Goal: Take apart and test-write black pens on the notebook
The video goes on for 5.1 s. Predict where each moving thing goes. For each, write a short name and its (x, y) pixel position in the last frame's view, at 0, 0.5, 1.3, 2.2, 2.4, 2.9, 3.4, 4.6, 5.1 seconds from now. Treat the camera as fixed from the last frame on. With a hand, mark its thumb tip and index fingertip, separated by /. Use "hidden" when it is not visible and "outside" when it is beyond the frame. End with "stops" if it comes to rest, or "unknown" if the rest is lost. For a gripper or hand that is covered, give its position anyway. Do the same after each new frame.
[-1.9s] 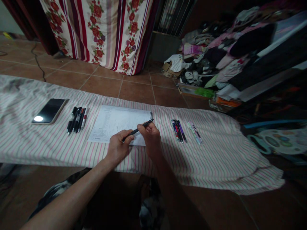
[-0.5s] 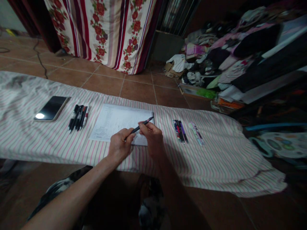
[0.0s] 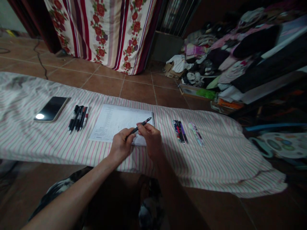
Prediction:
left hand: (134, 135)/(137, 131) (134, 133)/(138, 130) (135, 129)/(133, 137) (135, 132)/(137, 135) (136, 134)/(138, 134) (137, 133)/(136, 142) (134, 133)/(135, 132) (138, 135)/(140, 138) (140, 137)/(141, 132)
right hand: (139, 124)/(137, 125) (139, 125)/(136, 126) (135, 127)/(131, 126) (146, 123)/(144, 123) (145, 123)/(147, 127) (148, 124)/(140, 122) (144, 125)/(140, 124) (147, 125)/(144, 123) (148, 125)/(144, 123)

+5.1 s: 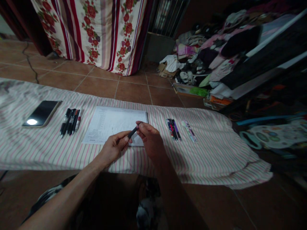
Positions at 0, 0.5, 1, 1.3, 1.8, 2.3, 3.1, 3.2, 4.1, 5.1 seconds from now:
left hand: (132, 137)/(134, 132) (131, 134)/(131, 138) (129, 134)/(130, 134) (131, 137)/(131, 134) (131, 136)/(131, 142) (128, 137)/(128, 140) (131, 139)/(129, 150) (129, 139)/(128, 145) (130, 140)/(130, 147) (126, 139)/(126, 142)
right hand: (140, 124)/(136, 123) (136, 126)/(134, 121) (129, 129)/(131, 132) (128, 130)/(132, 134) (138, 125)/(134, 121) (136, 126)/(133, 125) (137, 128)/(132, 127) (135, 127)/(131, 127) (135, 130)/(131, 128) (133, 127)/(128, 128)

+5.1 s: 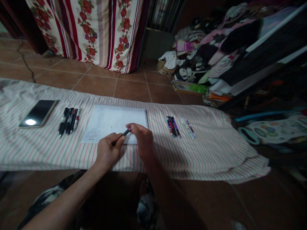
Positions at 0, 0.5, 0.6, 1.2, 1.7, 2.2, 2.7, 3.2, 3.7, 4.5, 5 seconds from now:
black pen: (123, 135) (127, 138) (127, 138) (122, 133) (127, 136) (125, 135) (125, 134) (121, 136) (117, 150) (113, 170) (112, 175)
left hand: (125, 137)/(126, 140) (129, 137)/(129, 146) (129, 138)/(132, 145) (125, 135)/(125, 133) (129, 141)/(131, 137) (125, 139)/(128, 138) (123, 138)/(126, 141) (117, 140)/(121, 142) (113, 152)/(116, 157) (106, 173)/(112, 168) unknown
right hand: (132, 125)/(126, 127) (135, 125)/(129, 124) (134, 127)/(128, 124) (133, 125)/(127, 125) (136, 123)/(132, 123) (135, 123)/(131, 124) (135, 124)/(131, 125) (129, 131)/(131, 132) (121, 151)/(118, 151) (115, 170)/(115, 179) (111, 175)/(114, 190)

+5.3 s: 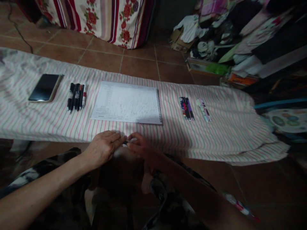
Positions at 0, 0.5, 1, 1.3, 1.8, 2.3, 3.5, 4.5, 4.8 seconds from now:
black pen: (126, 142) (130, 146) (127, 141) (130, 145) (129, 141) (129, 145) (128, 137) stops
left hand: (118, 144)/(126, 140) (122, 146)/(130, 142) (118, 144)/(126, 138) (122, 146)/(129, 141) (122, 143)/(129, 138) (125, 147)/(132, 137) (127, 139)/(128, 134) (129, 138)/(130, 137) (129, 137)/(129, 135)
right hand: (127, 145)/(127, 142) (130, 138)/(128, 153) (128, 144)/(128, 142) (131, 137)/(131, 148) (129, 142)/(131, 145) (132, 136)/(128, 149) (132, 139)/(130, 136) (132, 137)/(130, 134) (133, 136)/(131, 135)

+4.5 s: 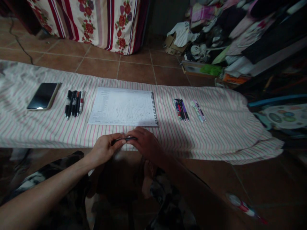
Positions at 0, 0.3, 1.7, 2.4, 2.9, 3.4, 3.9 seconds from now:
black pen: (125, 139) (125, 137) (128, 134) (127, 140) (127, 137) stops
right hand: (128, 140)/(126, 137) (129, 138)/(127, 138) (129, 135)/(128, 134) (130, 135)/(131, 140) (131, 136)/(130, 137) (132, 131)/(130, 126) (132, 135)/(131, 133)

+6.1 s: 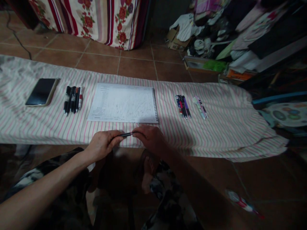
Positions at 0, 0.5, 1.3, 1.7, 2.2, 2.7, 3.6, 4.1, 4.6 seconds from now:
black pen: (126, 135) (124, 143) (126, 132) (128, 127) (129, 126) (128, 128) (130, 126) (133, 129) (135, 128)
left hand: (122, 139)/(123, 137) (121, 148)/(123, 140) (123, 136)/(125, 131) (125, 132)/(129, 126) (128, 131)/(131, 130) (126, 133)/(128, 124) (129, 130)/(133, 129) (134, 131)/(139, 132) (138, 131)/(141, 127)
right hand: (132, 134)/(131, 134) (131, 140)/(131, 145) (133, 126)/(134, 137) (135, 122)/(134, 125) (143, 118)/(139, 114) (139, 121)/(141, 124) (148, 111)/(141, 115) (143, 116)/(139, 113) (140, 114)/(144, 120)

